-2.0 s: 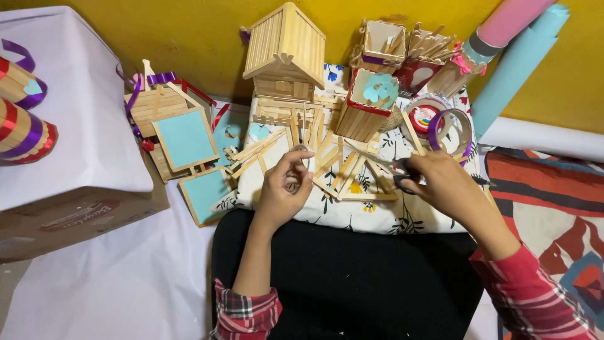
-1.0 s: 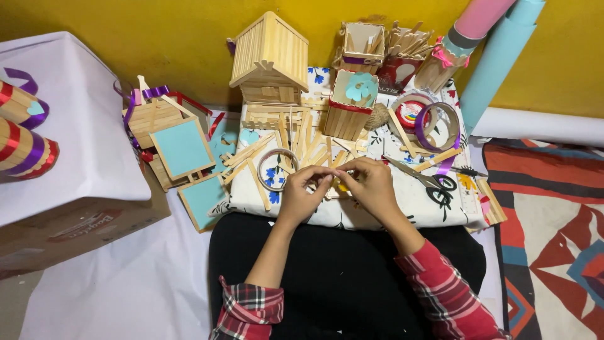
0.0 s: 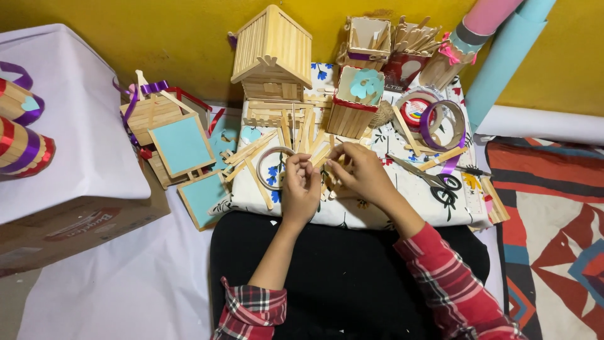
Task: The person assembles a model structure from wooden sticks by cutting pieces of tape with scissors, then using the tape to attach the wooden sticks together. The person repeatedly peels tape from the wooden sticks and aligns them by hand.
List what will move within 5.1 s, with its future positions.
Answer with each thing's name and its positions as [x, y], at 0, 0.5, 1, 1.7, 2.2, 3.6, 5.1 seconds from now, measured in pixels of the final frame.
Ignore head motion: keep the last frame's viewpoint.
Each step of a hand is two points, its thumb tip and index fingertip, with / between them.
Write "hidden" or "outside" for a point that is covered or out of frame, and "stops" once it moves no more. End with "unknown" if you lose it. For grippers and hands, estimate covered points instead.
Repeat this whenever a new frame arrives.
thin white tape roll: [276, 168] [276, 168] [276, 168] [276, 168] [276, 168] [276, 168] [318, 176]
short wooden stick: hidden hidden [348, 146] [355, 163] [355, 168] [351, 171] [357, 172]
left hand: [316, 170]/[309, 157] [311, 171]/[305, 170] [318, 167]/[322, 161] [347, 166]/[347, 167] [344, 168]/[346, 166] [342, 167]/[339, 168] [324, 180]/[322, 166]
right hand: [333, 165]/[333, 158] [313, 159]/[300, 146] [350, 159]/[367, 120] [355, 163]/[355, 163] [352, 167]/[355, 170] [350, 174]/[351, 169] [347, 179]/[348, 151]

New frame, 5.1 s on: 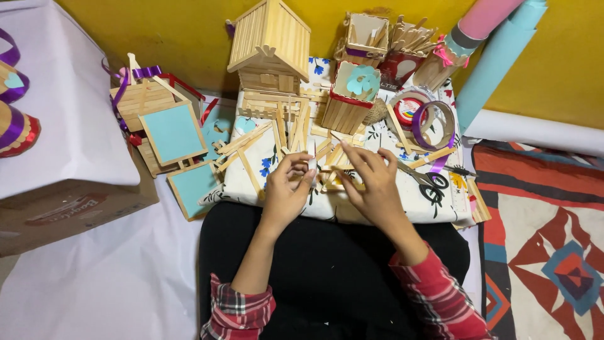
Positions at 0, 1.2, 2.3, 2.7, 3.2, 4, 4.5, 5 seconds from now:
black-handled scissors: [419, 178] [371, 172] [408, 161] [424, 161] stops
thin white tape roll: [308, 167] [311, 171] [270, 148] stops
short wooden stick: [336, 168] [336, 168] [336, 168] [336, 168] [336, 168] [339, 160] [329, 148] [343, 169]
left hand: [313, 172]/[311, 158] [322, 175]/[317, 160] [298, 166]/[296, 154] [354, 190]/[358, 171] [316, 159]/[321, 151] [325, 170]/[330, 164] stops
right hand: [337, 171]/[338, 143] [394, 192]/[396, 172] [421, 180]/[427, 175] [356, 177]/[357, 169] [377, 164]/[392, 149] [356, 142]/[369, 98] [327, 158]/[349, 129] [350, 166]/[359, 141]

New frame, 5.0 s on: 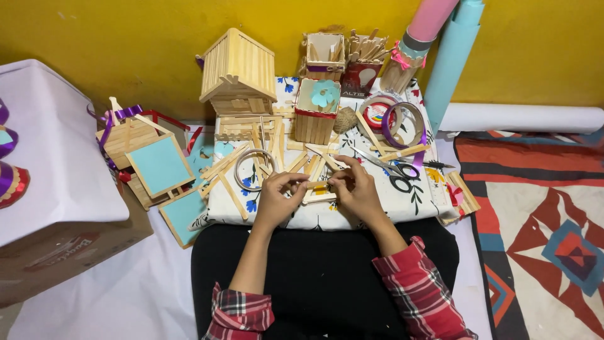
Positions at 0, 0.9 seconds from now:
right hand: [329, 182]/[334, 157] [315, 184]/[317, 185]

